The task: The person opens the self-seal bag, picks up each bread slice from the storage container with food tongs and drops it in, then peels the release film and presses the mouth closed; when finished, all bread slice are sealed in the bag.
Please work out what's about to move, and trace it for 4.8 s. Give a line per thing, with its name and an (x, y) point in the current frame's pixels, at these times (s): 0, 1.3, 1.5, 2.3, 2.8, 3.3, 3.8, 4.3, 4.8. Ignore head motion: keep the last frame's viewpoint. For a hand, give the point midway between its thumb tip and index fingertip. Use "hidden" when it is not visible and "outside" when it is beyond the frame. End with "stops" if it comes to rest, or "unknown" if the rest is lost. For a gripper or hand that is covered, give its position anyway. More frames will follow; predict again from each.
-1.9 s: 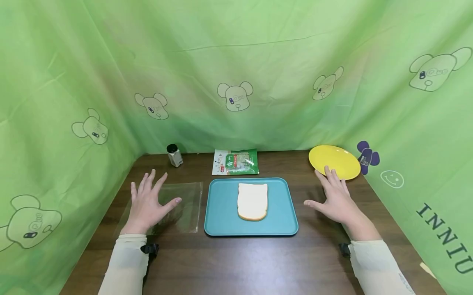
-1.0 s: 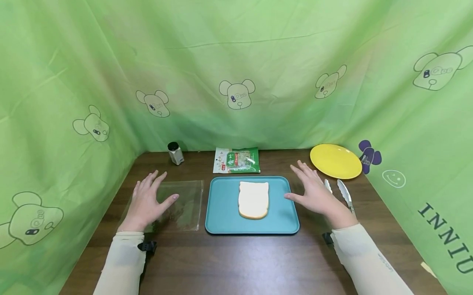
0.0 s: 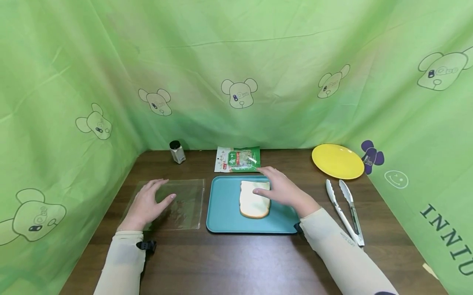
left hand: (173, 188) (173, 191) (173, 191) (180, 197) (182, 199) (182, 200) (181, 200) (176, 194) (172, 190)
right hand: (259, 181) (219, 187) (217, 190) (206, 199) (203, 201) (200, 205) stops

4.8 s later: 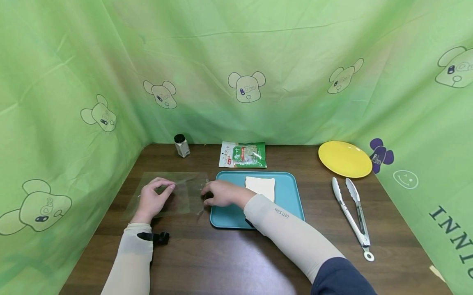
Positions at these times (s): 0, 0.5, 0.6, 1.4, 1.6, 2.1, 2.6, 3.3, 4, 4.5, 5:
right hand: (204, 201) (204, 201) (204, 200) (215, 191) (226, 187) (254, 184) (288, 183) (344, 194) (362, 208) (361, 211) (361, 213)

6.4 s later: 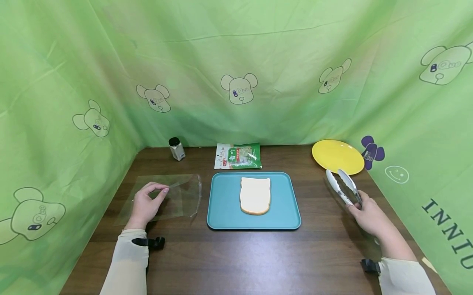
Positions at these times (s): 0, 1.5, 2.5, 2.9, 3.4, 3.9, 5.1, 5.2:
white and steel food tongs: (353, 201) (327, 202) (298, 218) (295, 220) (295, 220) (297, 217) (299, 205) (297, 204)
right hand: (359, 198) (330, 202) (302, 221) (300, 224) (300, 222) (299, 221) (301, 210) (300, 209)

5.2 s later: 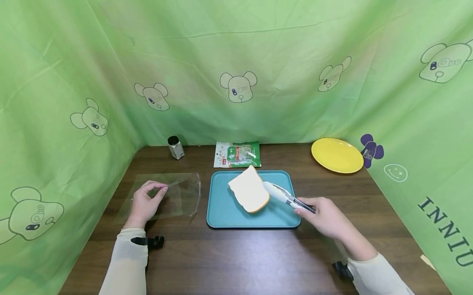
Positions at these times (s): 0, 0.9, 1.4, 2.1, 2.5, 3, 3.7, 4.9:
white bread slice: (249, 190) (229, 190) (220, 191) (205, 193) (198, 195) (195, 198) (194, 201) (193, 202)
white and steel food tongs: (296, 202) (276, 196) (266, 194) (250, 192) (243, 193) (239, 195) (236, 197) (235, 195)
right hand: (299, 207) (279, 202) (270, 199) (254, 198) (246, 198) (242, 200) stops

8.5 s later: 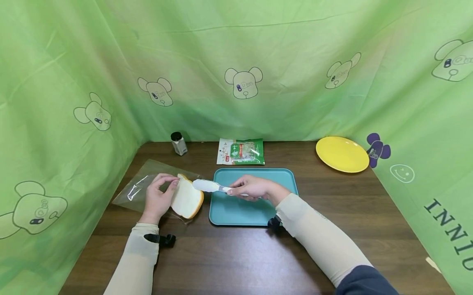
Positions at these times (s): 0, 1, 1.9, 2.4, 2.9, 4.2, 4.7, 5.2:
white bread slice: (186, 197) (180, 191) (175, 189) (171, 191) (172, 187) (174, 197) (177, 196) (178, 196)
white and steel food tongs: (226, 189) (220, 185) (212, 185) (208, 185) (208, 183) (209, 187) (214, 186) (231, 178)
right hand: (230, 195) (223, 190) (214, 191) (209, 189) (208, 187) (217, 194) (220, 192) (235, 182)

